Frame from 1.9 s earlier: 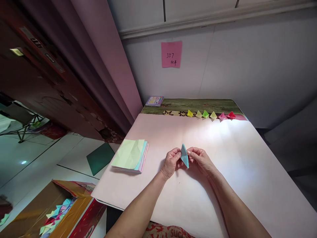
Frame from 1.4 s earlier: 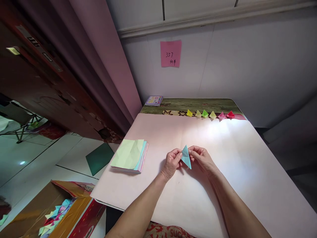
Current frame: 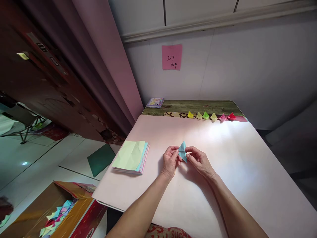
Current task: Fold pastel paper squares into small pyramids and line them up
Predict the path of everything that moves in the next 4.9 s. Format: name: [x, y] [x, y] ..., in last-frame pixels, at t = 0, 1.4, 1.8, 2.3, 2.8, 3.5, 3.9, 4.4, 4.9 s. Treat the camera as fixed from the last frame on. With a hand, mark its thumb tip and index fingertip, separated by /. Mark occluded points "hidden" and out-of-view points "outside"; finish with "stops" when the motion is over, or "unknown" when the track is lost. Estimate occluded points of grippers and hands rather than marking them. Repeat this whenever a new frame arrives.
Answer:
light blue origami paper: [182, 152] [186, 153] [184, 151] [188, 151] [187, 153] [186, 154] [184, 154] [188, 156] [186, 154]
left hand: [179, 149]/[178, 149] [182, 152]/[183, 151] [179, 150]/[179, 149] [186, 155]/[186, 154] [186, 156]/[185, 158] [190, 158]/[188, 162] [181, 151]/[181, 155] [185, 154]/[183, 152] [183, 155]/[182, 151]
right hand: [187, 156]/[184, 153] [185, 154]/[182, 156] [184, 163]/[181, 151] [187, 154]/[187, 157] [189, 151]/[189, 153] [190, 149]/[190, 154] [188, 153]/[189, 157] [188, 151]/[189, 151] [190, 155]/[186, 151]

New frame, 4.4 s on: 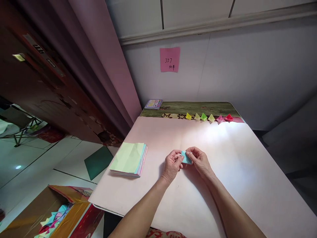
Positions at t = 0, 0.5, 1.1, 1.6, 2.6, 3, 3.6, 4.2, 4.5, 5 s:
left hand: [184, 156]/[182, 153] [181, 157]/[180, 153] [182, 155]/[179, 154] [184, 158]/[181, 153] [184, 156]/[183, 157] [183, 156]/[180, 158] [183, 156]/[183, 154] [183, 155]/[183, 156] [185, 157]/[184, 157] [186, 158]/[185, 161]
right hand: [187, 152]/[187, 153] [189, 157]/[185, 153] [186, 154]/[186, 152] [186, 159]/[184, 151] [186, 154]/[186, 155] [186, 155]/[186, 159] [187, 153]/[186, 156] [184, 159]/[187, 162] [186, 155]/[188, 159] [186, 156]/[187, 158]

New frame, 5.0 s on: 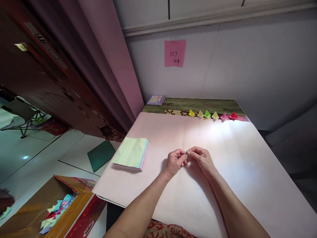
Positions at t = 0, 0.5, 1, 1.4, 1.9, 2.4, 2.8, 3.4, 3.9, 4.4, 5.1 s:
left hand: [188, 155]/[187, 158] [181, 149]/[180, 152] [186, 153]/[183, 152] [183, 149]/[184, 153] [185, 153]/[182, 150] [188, 156]/[184, 150] [182, 150]/[181, 152] [183, 150]/[181, 152] [186, 155]/[183, 151] [184, 152]/[183, 154] [183, 153]/[180, 154]

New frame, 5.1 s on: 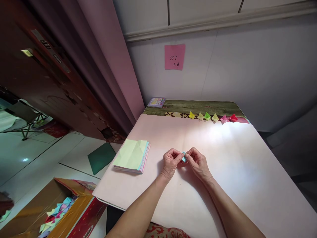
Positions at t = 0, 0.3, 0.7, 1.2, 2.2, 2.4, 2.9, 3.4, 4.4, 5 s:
left hand: [184, 155]/[181, 156] [182, 154]/[179, 149] [183, 153]/[181, 152] [185, 154]/[183, 158] [186, 156]/[185, 157] [184, 155]/[182, 156] [184, 154]/[184, 153] [182, 153]/[182, 153] [182, 152]/[181, 152] [182, 153]/[180, 148]

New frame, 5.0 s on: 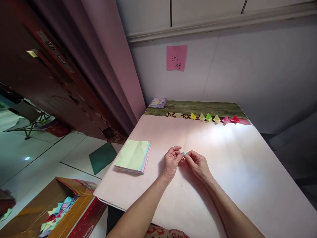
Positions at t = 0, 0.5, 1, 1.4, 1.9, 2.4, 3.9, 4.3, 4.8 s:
light blue origami paper: [184, 155] [181, 153] [178, 151] [175, 149] [187, 157] [186, 159] [184, 158] stops
left hand: [183, 154]/[181, 149] [184, 154]/[182, 161] unknown
right hand: [185, 156]/[186, 161] [185, 157]/[187, 164] [191, 155]/[190, 145] [196, 151]/[194, 147] [191, 154]/[189, 153] [190, 155]/[189, 157] [193, 158]/[191, 159] [194, 160]/[192, 160] [191, 163]/[184, 157]

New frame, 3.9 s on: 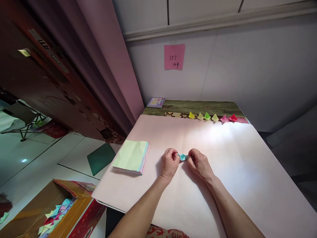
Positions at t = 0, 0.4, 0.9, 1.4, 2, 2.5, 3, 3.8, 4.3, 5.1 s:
light blue origami paper: [183, 157] [181, 157] [181, 159] [183, 157] [181, 158] [184, 156] [181, 156] [184, 152] [186, 119] [184, 116]
left hand: [175, 155]/[177, 155] [171, 157]/[173, 157] [173, 158]/[176, 158] [178, 160]/[183, 159] [178, 159]/[181, 158] [177, 159]/[181, 159] [175, 159]/[179, 159] [182, 152]/[184, 150] [177, 156]/[180, 152] [177, 157]/[179, 153]
right hand: [191, 157]/[190, 158] [193, 159]/[191, 159] [190, 162]/[183, 156] [185, 160]/[183, 161] [187, 160]/[185, 160] [188, 160]/[186, 161] [187, 160]/[184, 157] [193, 157]/[189, 157] [189, 123]/[187, 123] [193, 137]/[192, 141]

